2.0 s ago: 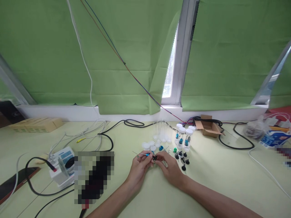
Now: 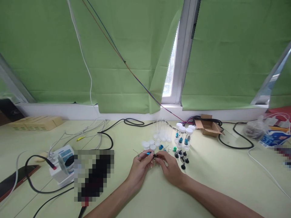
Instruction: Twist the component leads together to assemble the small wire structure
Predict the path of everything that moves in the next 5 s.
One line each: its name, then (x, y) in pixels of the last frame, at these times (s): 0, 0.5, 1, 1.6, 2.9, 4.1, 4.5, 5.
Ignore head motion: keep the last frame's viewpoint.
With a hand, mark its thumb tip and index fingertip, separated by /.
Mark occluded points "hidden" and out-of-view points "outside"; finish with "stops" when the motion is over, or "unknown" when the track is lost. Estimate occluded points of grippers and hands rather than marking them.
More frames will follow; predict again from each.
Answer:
right hand: (159, 159)/(156, 156) (159, 157)/(155, 156) (159, 158)/(156, 157) (158, 158)/(155, 156) (158, 158)/(155, 154) (158, 158)/(155, 155) (159, 158)/(155, 157) (159, 156)/(158, 165)

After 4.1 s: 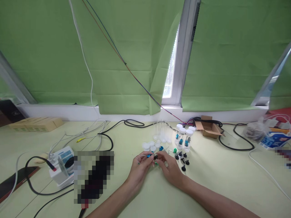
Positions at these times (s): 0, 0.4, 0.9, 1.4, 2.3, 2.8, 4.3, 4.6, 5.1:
left hand: (154, 156)/(154, 154) (154, 157)/(154, 155) (156, 158)/(155, 156) (154, 156)/(154, 154) (155, 157)/(155, 156) (154, 156)/(154, 155) (152, 152)/(156, 156) (153, 152)/(156, 157) (149, 150)/(154, 154)
right hand: (158, 159)/(155, 156) (159, 160)/(155, 158) (159, 157)/(158, 166) (158, 161)/(155, 156) (159, 158)/(157, 163) (158, 160)/(155, 158) (160, 158)/(156, 156) (159, 158)/(156, 158) (159, 159)/(156, 155)

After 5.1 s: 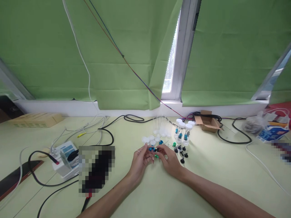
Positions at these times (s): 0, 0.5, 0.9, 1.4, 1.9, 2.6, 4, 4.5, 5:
right hand: (158, 152)/(156, 149) (158, 152)/(155, 150) (158, 153)/(155, 151) (157, 154)/(155, 149) (157, 154)/(154, 149) (158, 152)/(155, 156) (157, 155)/(156, 152) (158, 152)/(157, 156) (158, 154)/(155, 150)

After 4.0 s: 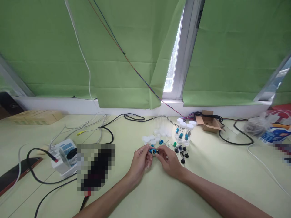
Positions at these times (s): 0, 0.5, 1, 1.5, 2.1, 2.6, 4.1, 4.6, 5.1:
left hand: (149, 144)/(155, 148) (150, 144)/(156, 149) (148, 142)/(153, 148) (149, 144)/(154, 148) (150, 145)/(155, 149) (149, 144)/(156, 149) (153, 145)/(154, 154) stops
right hand: (158, 154)/(156, 151) (158, 152)/(157, 156) (158, 154)/(156, 149) (158, 151)/(156, 153) (159, 149)/(161, 159) (159, 148)/(160, 158) (158, 150)/(156, 149) (158, 152)/(156, 148) (158, 148)/(157, 153)

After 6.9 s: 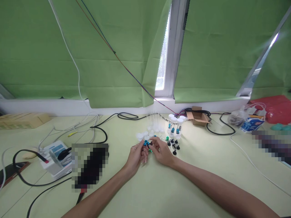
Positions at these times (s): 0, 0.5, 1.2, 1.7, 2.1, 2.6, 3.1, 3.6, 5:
right hand: (151, 146)/(149, 141) (151, 144)/(151, 148) (151, 145)/(149, 145) (152, 143)/(153, 149) (151, 145)/(149, 144) (151, 145)/(149, 144) (151, 144)/(150, 148) (150, 148)/(149, 143) (152, 143)/(154, 153)

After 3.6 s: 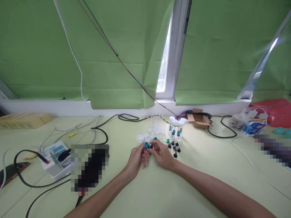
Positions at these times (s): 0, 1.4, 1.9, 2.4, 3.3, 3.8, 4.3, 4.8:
right hand: (150, 150)/(149, 145) (153, 145)/(155, 155) (150, 150)/(150, 146) (153, 145)/(155, 156) (152, 146)/(154, 156) (151, 149)/(150, 146) (153, 145)/(155, 155) (151, 149)/(150, 146)

